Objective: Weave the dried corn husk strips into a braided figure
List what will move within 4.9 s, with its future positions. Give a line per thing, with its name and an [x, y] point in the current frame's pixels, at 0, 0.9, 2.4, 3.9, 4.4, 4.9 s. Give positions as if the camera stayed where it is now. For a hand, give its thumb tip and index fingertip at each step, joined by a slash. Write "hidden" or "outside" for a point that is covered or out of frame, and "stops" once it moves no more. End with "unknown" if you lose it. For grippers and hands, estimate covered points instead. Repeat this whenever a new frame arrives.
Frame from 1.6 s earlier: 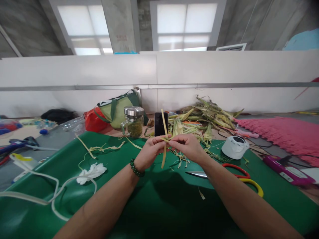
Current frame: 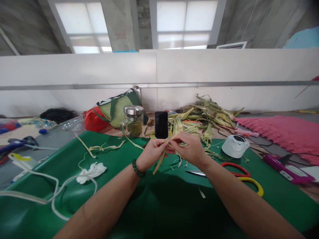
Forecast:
left hand: [175, 143]/[177, 145] [173, 140]/[176, 142] [175, 142]/[177, 145] [169, 141]/[172, 142] [175, 142]/[176, 145] [173, 142]/[175, 144]
right hand: [171, 140]/[171, 144] [173, 140]/[171, 142] [173, 143]/[166, 144] [169, 146]/[166, 147] [170, 141]/[168, 143] [170, 144]/[167, 144]

